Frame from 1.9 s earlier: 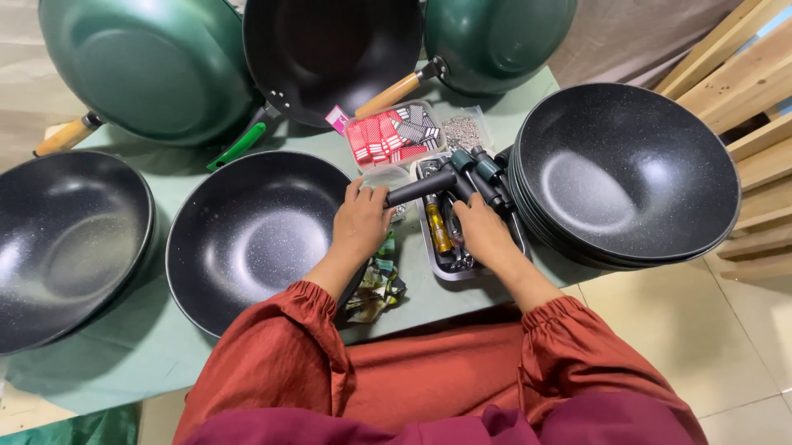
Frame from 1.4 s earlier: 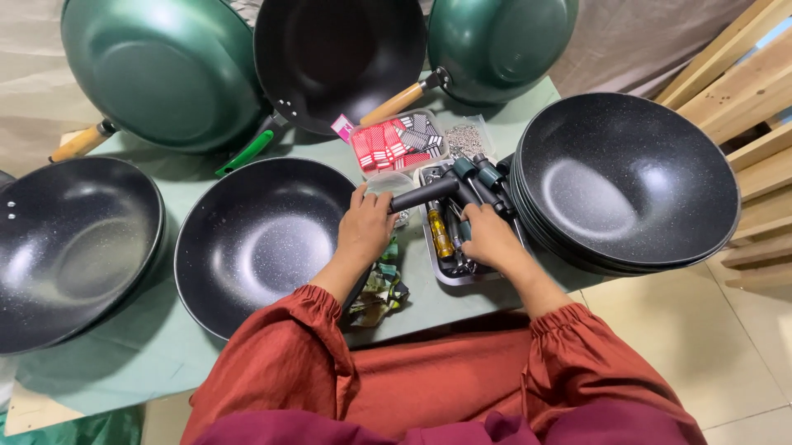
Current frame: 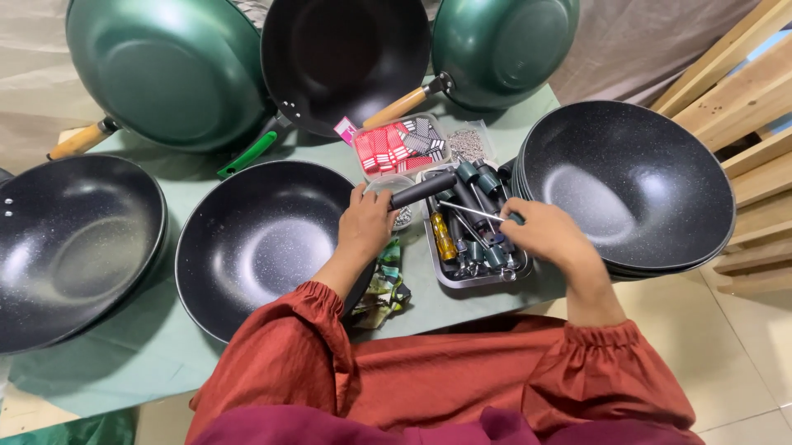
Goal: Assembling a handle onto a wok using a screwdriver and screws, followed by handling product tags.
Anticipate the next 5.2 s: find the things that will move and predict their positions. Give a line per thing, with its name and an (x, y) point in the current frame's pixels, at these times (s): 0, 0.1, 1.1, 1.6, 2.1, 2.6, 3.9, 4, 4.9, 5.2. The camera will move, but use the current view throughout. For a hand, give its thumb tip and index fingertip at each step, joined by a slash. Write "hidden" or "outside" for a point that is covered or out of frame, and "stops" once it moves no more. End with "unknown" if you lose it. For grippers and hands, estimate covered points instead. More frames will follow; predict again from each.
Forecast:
long eye bolt with green end cap: (497, 216) (498, 212) (485, 159) (456, 177) (452, 186) (452, 188) (455, 186) stops
right hand: (502, 228)/(500, 229) (504, 221)/(499, 220) (504, 151)/(500, 156) (458, 175)/(454, 174) (450, 206)/(449, 180) (452, 205)/(450, 183) (450, 203)/(447, 179) (454, 201)/(451, 175) (451, 195)/(445, 174) (469, 172)/(463, 157)

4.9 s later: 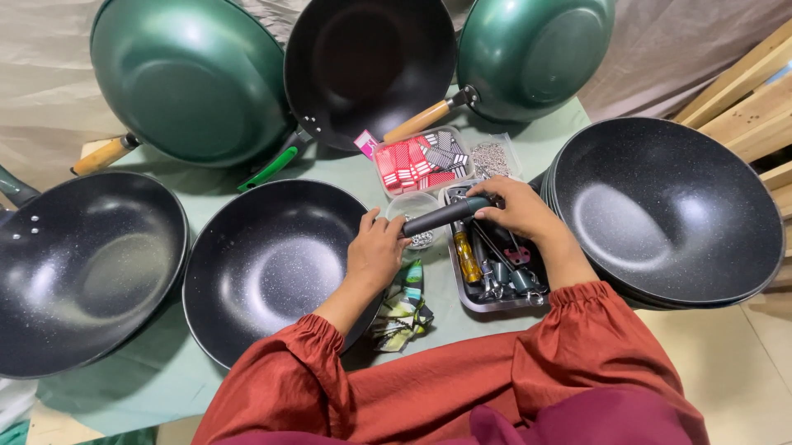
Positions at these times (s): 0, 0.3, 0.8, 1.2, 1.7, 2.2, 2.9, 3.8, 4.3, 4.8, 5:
right hand: (475, 216)/(469, 193) (495, 192)/(488, 175) (497, 192)/(490, 180) (500, 192)/(495, 184) (497, 189)/(490, 182) (494, 188)/(488, 183) (476, 191)/(481, 190) (478, 196)/(479, 184) (476, 192)/(479, 190) (477, 196)/(478, 185) (476, 195)/(478, 180)

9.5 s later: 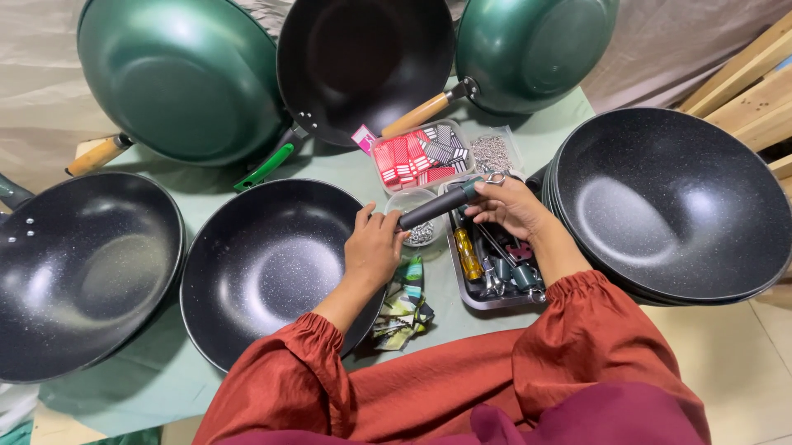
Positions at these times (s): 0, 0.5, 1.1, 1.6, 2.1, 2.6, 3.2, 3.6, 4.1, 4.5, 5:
right hand: (474, 185)/(472, 184) (470, 186)/(471, 189) (470, 189)/(470, 187) (470, 192)/(485, 168) (487, 174)/(480, 176) (496, 175)/(491, 172) stops

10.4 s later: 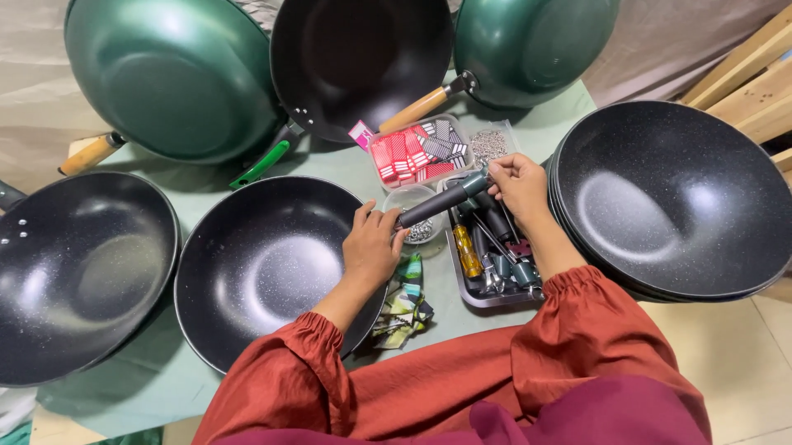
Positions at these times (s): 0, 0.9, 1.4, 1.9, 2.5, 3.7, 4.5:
long eye bolt with green end cap: (476, 183) (479, 189) (480, 198) stops
right hand: (490, 165)/(491, 163) (497, 173)/(495, 173) (499, 184)/(498, 186) (501, 179)/(499, 178) (499, 181)/(493, 183) (479, 208)/(475, 181) (501, 187)/(492, 183)

